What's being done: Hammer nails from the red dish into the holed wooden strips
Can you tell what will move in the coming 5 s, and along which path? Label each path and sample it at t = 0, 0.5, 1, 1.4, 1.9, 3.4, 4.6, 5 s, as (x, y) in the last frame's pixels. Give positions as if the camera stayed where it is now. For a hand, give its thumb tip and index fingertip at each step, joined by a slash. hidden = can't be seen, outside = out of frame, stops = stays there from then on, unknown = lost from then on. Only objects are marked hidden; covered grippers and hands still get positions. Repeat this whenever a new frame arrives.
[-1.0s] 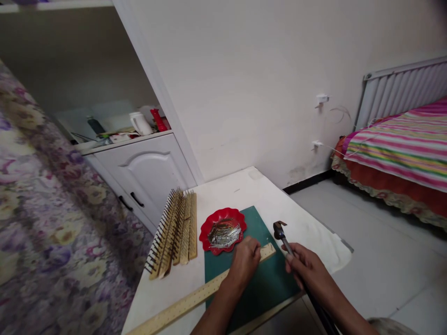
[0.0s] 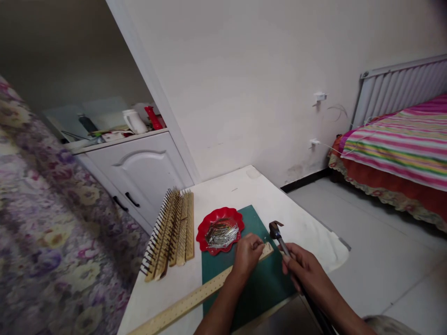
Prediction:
claw hammer: (287, 251) (273, 257) (274, 258) (285, 248) (281, 251) (288, 252) (289, 252) (286, 257)
metal nail: hidden hidden hidden hidden hidden (255, 257) (265, 248) (268, 248)
left hand: (261, 245)/(263, 248) (261, 248)/(263, 249) (261, 249)/(263, 250) (258, 250)/(259, 246) (226, 232)/(229, 233) (254, 257)/(258, 261) (264, 250)/(267, 254) (265, 250)/(267, 255)
right hand: (281, 253)/(278, 254) (270, 262)/(263, 257) (270, 263)/(268, 265) (279, 252)/(275, 246) (275, 254)/(272, 253) (283, 254)/(277, 251) (284, 255)/(278, 250) (282, 264)/(274, 258)

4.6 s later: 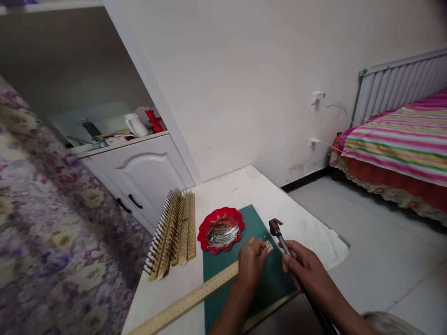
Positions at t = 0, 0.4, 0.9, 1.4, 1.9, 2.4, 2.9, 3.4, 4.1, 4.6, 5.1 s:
claw hammer: (287, 249) (283, 255) (278, 261) (284, 254) (278, 259) (282, 254) (292, 247) (280, 230) (280, 230) (284, 229) (288, 232)
long holed wooden strip: (204, 290) (204, 290) (204, 290) (204, 290) (204, 290) (204, 290) (189, 301) (198, 294) (204, 286) stops
left hand: (263, 248)/(266, 253) (265, 249)/(267, 253) (263, 248)/(266, 251) (266, 250)/(268, 252) (265, 250)/(265, 257) (263, 252)/(266, 253) (248, 269)/(253, 258) (249, 269)/(253, 258) (228, 253)/(232, 250) (228, 232)/(230, 234) (229, 232)/(231, 234)
right hand: (282, 253)/(276, 248) (280, 262)/(273, 256) (278, 270)/(273, 271) (281, 259)/(273, 251) (276, 265)/(269, 261) (278, 258)/(271, 252) (285, 241)/(282, 235) (274, 222)/(271, 222) (275, 225)/(273, 224) (280, 226)/(275, 224) (283, 229)/(280, 229)

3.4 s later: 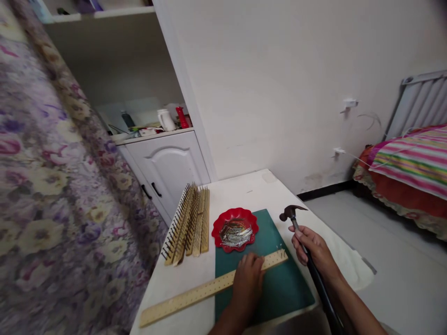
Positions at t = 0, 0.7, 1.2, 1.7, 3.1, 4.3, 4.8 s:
claw hammer: (301, 238) (301, 238) (304, 237) (310, 242) (311, 246) (296, 255) (295, 257)
long holed wooden strip: (216, 285) (224, 278) stops
left hand: (261, 271)/(266, 261) (243, 251)/(247, 249) (242, 231)/(244, 233) (244, 231)/(245, 233) (271, 253)/(271, 256) (278, 252)/(276, 254) (276, 251)/(277, 255)
right hand: (295, 229)/(291, 229) (296, 232)/(292, 231) (300, 233)/(294, 231) (304, 238)/(300, 237) (305, 242)/(301, 240) (292, 260)/(288, 259) (290, 260)/(288, 262)

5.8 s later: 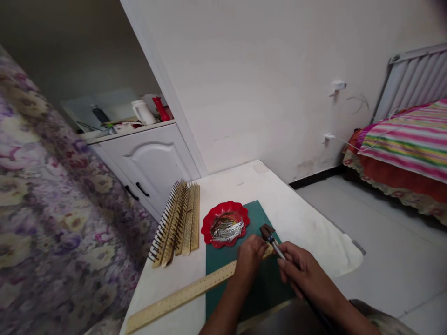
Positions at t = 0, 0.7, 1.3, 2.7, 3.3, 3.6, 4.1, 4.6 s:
claw hammer: (281, 254) (282, 253) (281, 254) (285, 240) (286, 241) (288, 242) (290, 244) (294, 244)
metal nail: hidden hidden hidden hidden hidden hidden (245, 238) (261, 246)
left hand: (265, 244)/(267, 249) (264, 245)/(267, 249) (264, 246)/(267, 249) (229, 222)/(232, 223) (235, 224)/(235, 227) (234, 225)/(236, 227) (250, 238)/(250, 236) (264, 247)/(266, 248)
right hand: (277, 259)/(274, 259) (279, 258)/(274, 256) (278, 258)/(277, 259) (280, 241)/(276, 243) (279, 242)/(278, 244) (282, 242)/(279, 244) (285, 244)/(282, 246) (288, 245)/(286, 246)

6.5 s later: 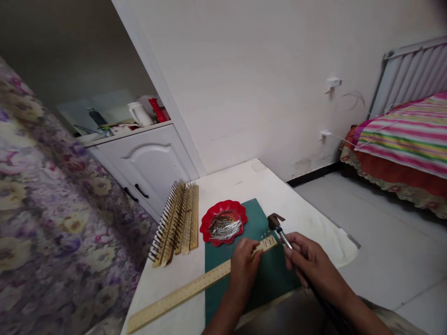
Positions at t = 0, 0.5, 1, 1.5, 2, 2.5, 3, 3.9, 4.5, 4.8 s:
claw hammer: (288, 244) (286, 241) (285, 238) (282, 237) (282, 238) (284, 240) (288, 240) (286, 240) (280, 246) (275, 249)
long holed wooden strip: (206, 278) (207, 275) (212, 269) stops
metal nail: hidden hidden hidden hidden hidden (243, 229) (256, 240) (260, 238) stops
left hand: (259, 251)/(262, 247) (249, 259)/(254, 249) (231, 225)/(235, 227) (231, 223)/(234, 225) (233, 222)/(233, 223) (240, 231)/(245, 234) (253, 243)/(257, 246) (258, 238)/(261, 243) (263, 240)/(262, 243) (259, 240)/(262, 242)
right hand: (285, 247)/(280, 247) (282, 243)/(278, 244) (281, 240)/(278, 241) (277, 239)/(275, 242) (277, 241)/(275, 242) (280, 242)/(276, 244) (284, 242)/(281, 245) (282, 243)/(279, 244) (278, 251)/(274, 250) (272, 256)/(272, 257)

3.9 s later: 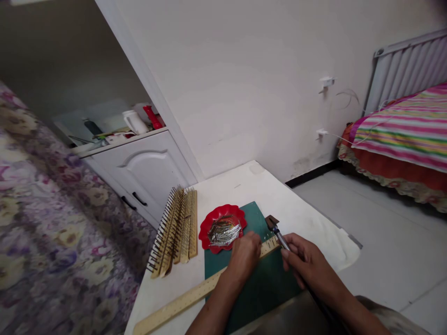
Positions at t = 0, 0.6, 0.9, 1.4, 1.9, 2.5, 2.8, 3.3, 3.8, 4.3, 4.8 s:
claw hammer: (286, 246) (280, 252) (274, 256) (277, 252) (273, 257) (286, 245) stops
left hand: (258, 244)/(261, 249) (263, 245)/(262, 249) (259, 246)/(263, 247) (262, 247)/(263, 248) (259, 247)/(261, 250) (255, 263)/(256, 252) (253, 260)/(255, 251) (232, 237)/(235, 239) (234, 234)/(235, 235) (232, 233)/(235, 235) (262, 257)/(265, 261)
right hand: (281, 249)/(278, 250) (278, 257)/(273, 257) (272, 263)/(272, 264) (274, 258)/(271, 257) (271, 264)/(272, 267) (281, 248)/(277, 247) (282, 246)/(277, 247) (280, 247)/(276, 247) (277, 246)/(275, 248) (276, 247)/(275, 249) (274, 249)/(275, 244)

